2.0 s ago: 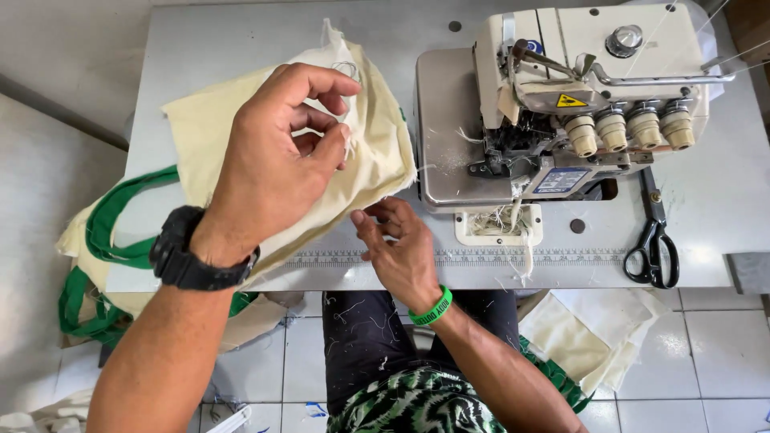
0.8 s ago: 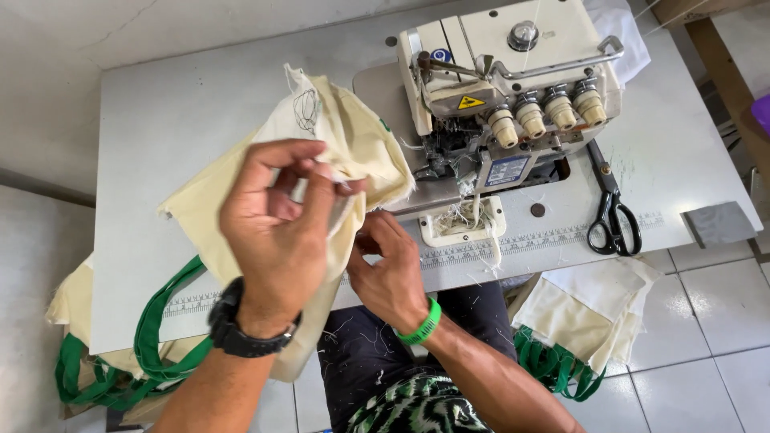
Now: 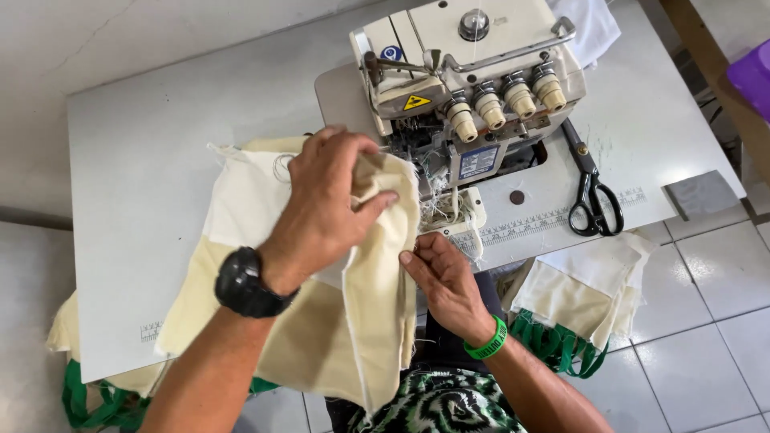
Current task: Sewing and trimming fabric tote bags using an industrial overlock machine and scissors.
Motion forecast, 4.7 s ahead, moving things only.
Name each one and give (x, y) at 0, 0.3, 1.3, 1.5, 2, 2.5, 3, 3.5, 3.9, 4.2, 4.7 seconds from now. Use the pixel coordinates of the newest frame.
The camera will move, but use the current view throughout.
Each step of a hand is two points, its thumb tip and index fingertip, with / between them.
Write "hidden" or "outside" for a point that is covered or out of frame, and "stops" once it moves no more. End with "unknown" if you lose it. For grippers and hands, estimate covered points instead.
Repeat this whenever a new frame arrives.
cream and white tote bag with green handles: (307, 271) (320, 279) (338, 297) (342, 297) (348, 280) (342, 259) (333, 235) (266, 228) (303, 227) (310, 227) (313, 222)
tangle of dark thread: (284, 168) (291, 188) (280, 209) (284, 204) (288, 182) (281, 153) (276, 137) (274, 106) (279, 121) stops
left hand: (395, 200)/(380, 155) (398, 209)/(398, 192) (389, 186)/(391, 171) (393, 176)/(396, 160) (382, 145)/(383, 136) (343, 123)/(349, 118) (319, 169)/(335, 185) (427, 427)/(408, 406) (415, 220)/(421, 201) (400, 207)/(403, 190) (406, 205)/(404, 185)
right hand: (406, 258)/(410, 257) (423, 257)/(419, 273) (423, 285)/(420, 288) (433, 292)/(448, 311) (437, 264)/(453, 284) (439, 256)/(434, 262) (425, 275)/(437, 287) (399, 292)/(400, 289) (424, 297)/(426, 302) (427, 294)/(427, 300) (430, 284)/(428, 288)

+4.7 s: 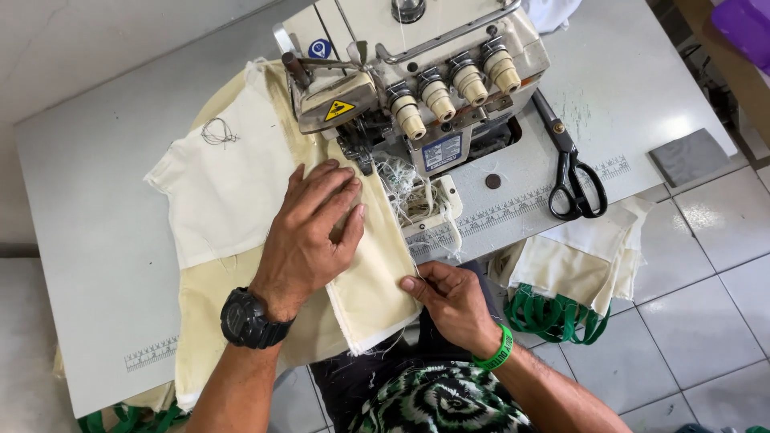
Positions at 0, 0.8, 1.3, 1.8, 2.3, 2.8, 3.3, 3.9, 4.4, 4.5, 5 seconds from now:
cream and white tote bag with green handles: (271, 235) (251, 190) (248, 179) (236, 161) (217, 162) (196, 193) (194, 212) (166, 233) (183, 227) stops
black tailor's scissors: (568, 155) (568, 155) (568, 155) (568, 155) (566, 158) (579, 270) (404, 254) (513, 284) (577, 234) (578, 229) (588, 232)
tangle of dark thread: (218, 131) (201, 100) (200, 93) (189, 89) (194, 92) (187, 110) (189, 117) (184, 132) stops
left hand: (364, 207)/(361, 185) (339, 157)/(319, 143) (368, 239)/(374, 219) (349, 216)/(360, 195) (322, 172)/(335, 151) (293, 168)/(291, 127) (289, 186)/(286, 175) (232, 265)/(229, 234) (480, 220)/(435, 221) (490, 210)/(441, 219) (464, 219)/(439, 221)
right hand: (406, 282)/(406, 286) (383, 222)/(383, 226) (385, 223)/(395, 207) (382, 195)/(400, 186) (565, 209)/(570, 174) (576, 295)/(568, 256) (437, 287)/(424, 283) (546, 335)/(536, 296) (572, 275)/(586, 250) (571, 272)/(590, 248) (575, 273)/(598, 250)

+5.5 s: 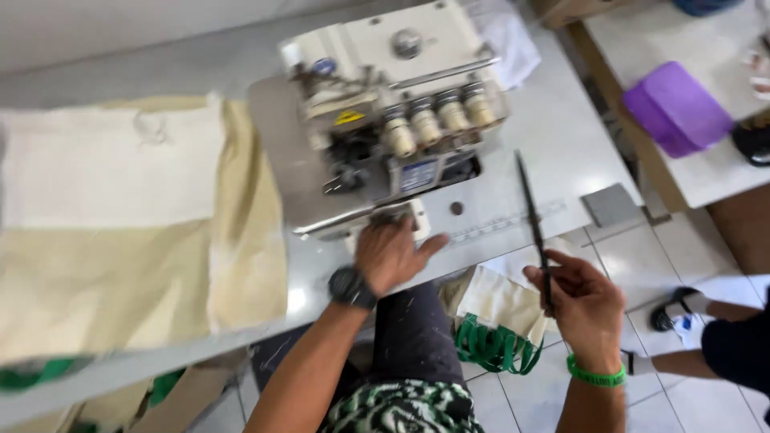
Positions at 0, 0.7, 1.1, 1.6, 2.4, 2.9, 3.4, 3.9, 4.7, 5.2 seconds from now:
cream and white tote bag with green handles: (132, 226) (95, 265) (105, 231) (106, 241) (69, 251) (106, 233) (64, 262) (117, 296) (108, 320) (106, 320)
black tailor's scissors: (537, 235) (516, 184) (507, 185) (516, 187) (506, 179) (507, 183) (532, 186) (586, 283) (201, 288) (238, 279)
tangle of dark thread: (150, 127) (166, 152) (206, 151) (225, 280) hidden hidden hidden hidden hidden hidden
left hand: (448, 239)/(413, 237) (178, 347)/(176, 336) (195, 274)/(157, 232) (201, 287)/(200, 268) (226, 373)/(225, 343) (66, 173)/(72, 174) (22, 232)/(28, 238) (249, 324)/(231, 304) (218, 330)/(220, 324) (225, 319)/(203, 316)
right hand: (532, 272)/(545, 253) (523, 226)/(529, 195) (491, 185)/(522, 159) (506, 190)/(526, 169) (497, 177)/(518, 165) (494, 177)/(513, 162) (523, 189)/(540, 170) (599, 217)/(606, 241) (195, 302)/(232, 279) (228, 249)/(231, 257)

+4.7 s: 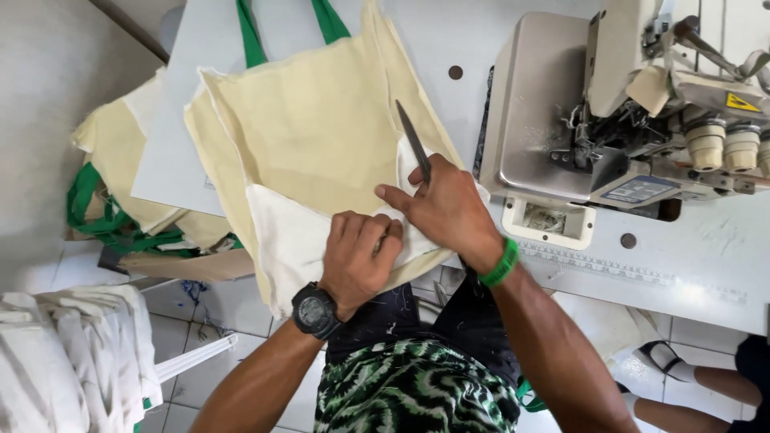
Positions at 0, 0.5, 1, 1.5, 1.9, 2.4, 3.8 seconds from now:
cream and white tote bag with green handles: (325, 168) (316, 167) (318, 167) (328, 167) (362, 177) (384, 191) (391, 192)
black tailor's scissors: (433, 186) (458, 195) (453, 199) (462, 221) (508, 282) (520, 293) (542, 287)
left hand: (400, 228)/(398, 223) (397, 220)/(384, 207) (386, 188)/(389, 174) (393, 192)/(398, 188) (431, 209)/(433, 206) (455, 225)/(457, 222) (426, 221)/(429, 221)
right hand: (388, 192)/(415, 189) (427, 159)/(422, 168) (426, 162)/(415, 169) (476, 194)/(445, 195) (474, 250)/(485, 251) (469, 256)/(494, 258) (497, 248)/(515, 251)

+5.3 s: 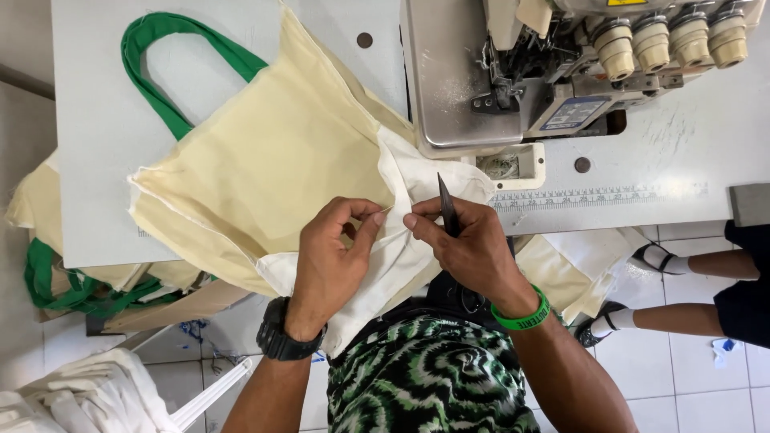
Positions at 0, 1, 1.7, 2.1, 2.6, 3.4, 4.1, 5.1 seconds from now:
cream and white tote bag with green handles: (310, 192) (315, 202) (322, 199) (272, 187) (248, 110) (216, 141) (198, 146) (281, 150)
black tailor's scissors: (457, 247) (484, 265) (600, 248) (483, 235) (449, 269) (419, 291) (425, 276) (482, 257)
left hand: (379, 215)/(382, 211) (402, 230)/(406, 227) (353, 245)/(357, 239) (272, 199)/(258, 204) (281, 119)/(273, 90) (317, 283)/(314, 280) (154, 262)/(97, 255) (228, 262)/(212, 246)
right hand: (412, 221)/(415, 214) (428, 233)/(431, 216) (554, 214)/(567, 200) (442, 212)/(448, 228) (403, 244)/(410, 266) (365, 295)/(380, 271) (377, 274)/(387, 236) (426, 240)/(431, 221)

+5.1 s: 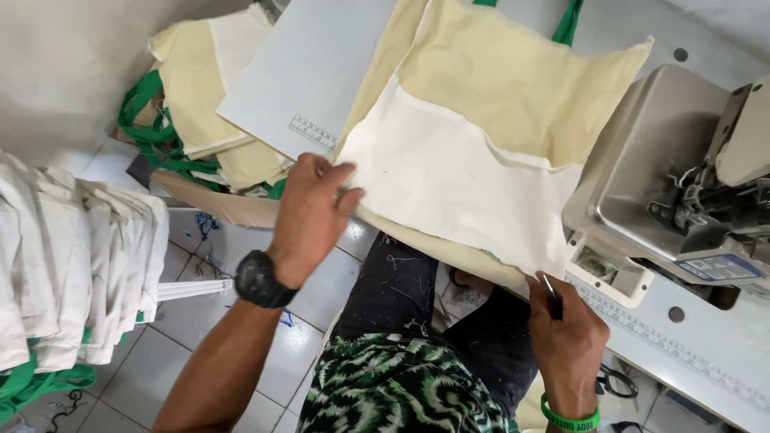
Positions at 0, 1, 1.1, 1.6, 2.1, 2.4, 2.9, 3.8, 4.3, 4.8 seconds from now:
cream and white tote bag with green handles: (475, 138) (447, 146) (448, 146) (448, 147) (450, 145) (454, 140) (462, 144) (413, 68) (412, 80) (420, 56)
black tailor's scissors: (575, 331) (386, 268) (382, 266) (414, 280) (402, 283) (388, 266) (491, 316) (601, 374) (597, 373) (595, 379)
left hand: (361, 194)/(357, 173) (329, 240)/(326, 235) (332, 241)/(330, 237) (317, 246)/(302, 222) (301, 234)/(307, 231) (317, 242)/(321, 240) (372, 257)/(356, 245) (387, 183)/(365, 176) (362, 185)/(364, 182) (384, 174)/(400, 145)
right hand: (530, 285)/(543, 273) (340, 253)/(354, 231) (336, 244)/(346, 222) (365, 267)/(378, 253) (355, 267)/(372, 247) (338, 250)/(355, 237) (443, 296)/(459, 271) (578, 337)/(583, 330) (579, 335)/(582, 333) (575, 341)/(578, 335)

